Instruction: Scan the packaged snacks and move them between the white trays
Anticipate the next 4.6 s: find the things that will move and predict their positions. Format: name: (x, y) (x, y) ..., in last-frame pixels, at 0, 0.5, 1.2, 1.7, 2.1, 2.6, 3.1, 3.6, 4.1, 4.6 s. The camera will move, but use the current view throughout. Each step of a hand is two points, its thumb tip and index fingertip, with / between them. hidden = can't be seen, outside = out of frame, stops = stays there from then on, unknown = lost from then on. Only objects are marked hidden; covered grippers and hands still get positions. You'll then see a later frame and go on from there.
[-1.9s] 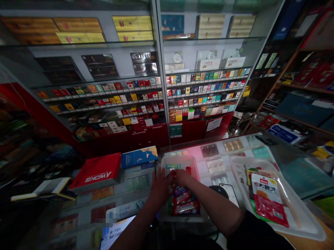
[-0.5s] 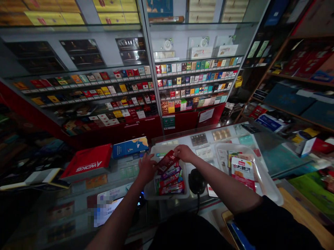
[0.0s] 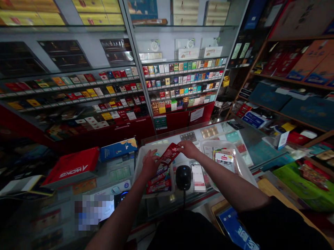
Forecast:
dark red snack pouch: (170, 154) (182, 153) (186, 155) (186, 152) (187, 154) (187, 156) (190, 152) (214, 155) (234, 167) (238, 173)
left hand: (160, 160)/(162, 161) (171, 158)/(173, 159) (176, 157)/(177, 158) (176, 156)/(177, 155) (178, 159)/(180, 158) (176, 159)/(178, 160) (179, 155)/(180, 157) (203, 159)/(203, 159) (228, 177)/(228, 176) (232, 185)/(232, 184)
right hand: (178, 149)/(177, 150) (190, 149)/(189, 150) (196, 151)/(194, 152) (197, 149)/(195, 150) (198, 152)/(196, 153) (198, 155)/(195, 155) (202, 152)/(201, 154) (226, 157)/(223, 158) (246, 160)/(243, 161) (239, 160)/(237, 159)

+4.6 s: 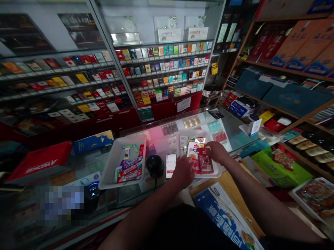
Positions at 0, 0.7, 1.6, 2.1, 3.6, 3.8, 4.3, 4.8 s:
purple candy stick: (130, 163) (130, 163) (130, 163) (130, 165) (132, 155) (138, 152) (149, 149) (151, 152)
left hand: (193, 173)/(194, 172) (150, 169)/(151, 164) (120, 174)/(124, 169) (121, 170)/(124, 166) (115, 159)/(117, 160) (121, 155)/(124, 156) (134, 149)/(136, 150) (135, 152)/(138, 151)
right hand: (206, 149)/(205, 148) (167, 147)/(167, 148) (130, 166)/(132, 164) (131, 162)/(134, 161) unknown

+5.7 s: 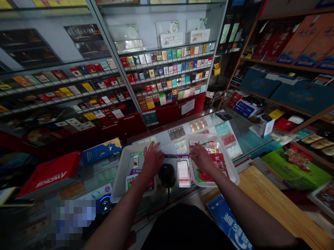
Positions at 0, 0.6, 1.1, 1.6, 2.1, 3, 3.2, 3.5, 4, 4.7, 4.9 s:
purple candy stick: (176, 156) (209, 174) (212, 181) stops
red candy stick: (141, 179) (141, 179) (141, 179) (141, 179) (141, 179) (141, 179) (138, 177) (135, 176) (136, 167) (150, 157) (154, 157)
left hand: (162, 156)/(164, 157) (193, 174)/(194, 175) (201, 181)/(201, 180) (180, 185)/(183, 181) (130, 187)/(134, 184) (133, 185)/(135, 181) (130, 184)/(134, 180) (125, 183)/(131, 181) (122, 172)/(126, 173) (133, 160)/(137, 161) (137, 159)/(141, 161)
right hand: (191, 155)/(190, 157) (223, 171)/(219, 171) (230, 175)/(227, 176) (215, 170)/(214, 169) (161, 173)/(159, 173) (142, 177)/(145, 171) (143, 174)/(145, 171) (144, 171)/(144, 169) (148, 161)/(147, 161) (163, 154)/(161, 157) (167, 155)/(165, 156)

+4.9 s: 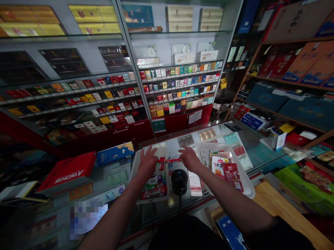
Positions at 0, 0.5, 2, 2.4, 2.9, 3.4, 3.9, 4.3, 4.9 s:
red candy stick: (169, 160) (173, 164) (187, 161) (215, 170) (232, 183) hidden hidden hidden hidden
left hand: (154, 161)/(156, 163) (158, 164)/(162, 165) (176, 158)/(176, 160) (204, 167)/(203, 170) (221, 183)/(219, 181) (213, 186)/(213, 185) (173, 187)/(174, 186) (151, 192)/(152, 191) (146, 195)/(146, 192)
right hand: (181, 159)/(179, 161) (185, 162)/(184, 164) (201, 160)/(198, 160) (230, 169)/(226, 170) (246, 180)/(242, 181) (233, 174)/(232, 176) (197, 174)/(196, 174) (168, 184)/(166, 184) (158, 190)/(159, 190)

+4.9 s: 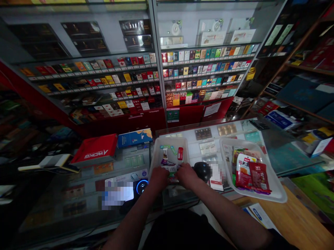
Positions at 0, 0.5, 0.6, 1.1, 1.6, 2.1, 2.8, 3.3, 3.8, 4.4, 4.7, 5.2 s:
red candy stick with white lettering: (173, 178) (173, 177) (173, 176) (172, 166) (181, 159) (185, 157) (193, 155) (204, 153) (207, 155) (210, 154) (221, 152) (237, 156)
left hand: (169, 181)/(167, 178) (169, 181)/(168, 180) (168, 180)/(168, 180) (166, 169)/(165, 170) (174, 161)/(174, 162) (175, 156)/(176, 158) (183, 155)/(180, 156) (196, 153)/(194, 153) (195, 153)/(196, 155) (199, 152)/(200, 154) (210, 151)/(211, 154) (233, 164)/(233, 165)
right hand: (180, 178)/(180, 178) (179, 176)/(179, 176) (179, 176)/(179, 176) (179, 164)/(180, 161) (188, 157)/(187, 148) (197, 156)/(194, 156) (205, 152)/(205, 156) (219, 150)/(218, 153) (222, 153)/(220, 154) (225, 153)/(223, 154) (239, 151)/(235, 151) (248, 146)/(243, 146)

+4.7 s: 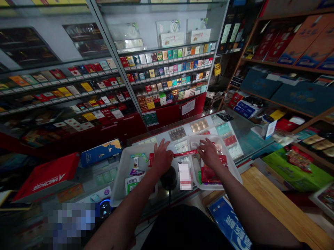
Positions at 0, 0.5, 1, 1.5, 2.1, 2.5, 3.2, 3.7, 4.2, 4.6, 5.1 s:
red candy stick with white lettering: (184, 153) (200, 154) hidden hidden (195, 160) stops
white and purple snack pack: (134, 181) (134, 181) (134, 181) (134, 181) (134, 181) (134, 181) (126, 184) (124, 182) (135, 168) (149, 161) (159, 162)
left hand: (171, 156)/(173, 158) (193, 165)/(195, 165) (197, 174)/(197, 173) (169, 172)/(168, 171) (128, 179)/(130, 176) (122, 183)/(126, 179) (125, 181)/(128, 180) (116, 180)/(121, 180) (125, 168)/(129, 167) (138, 160)/(141, 161) (148, 158)/(150, 159)
right hand: (199, 149)/(197, 150) (208, 143)/(205, 143) unknown

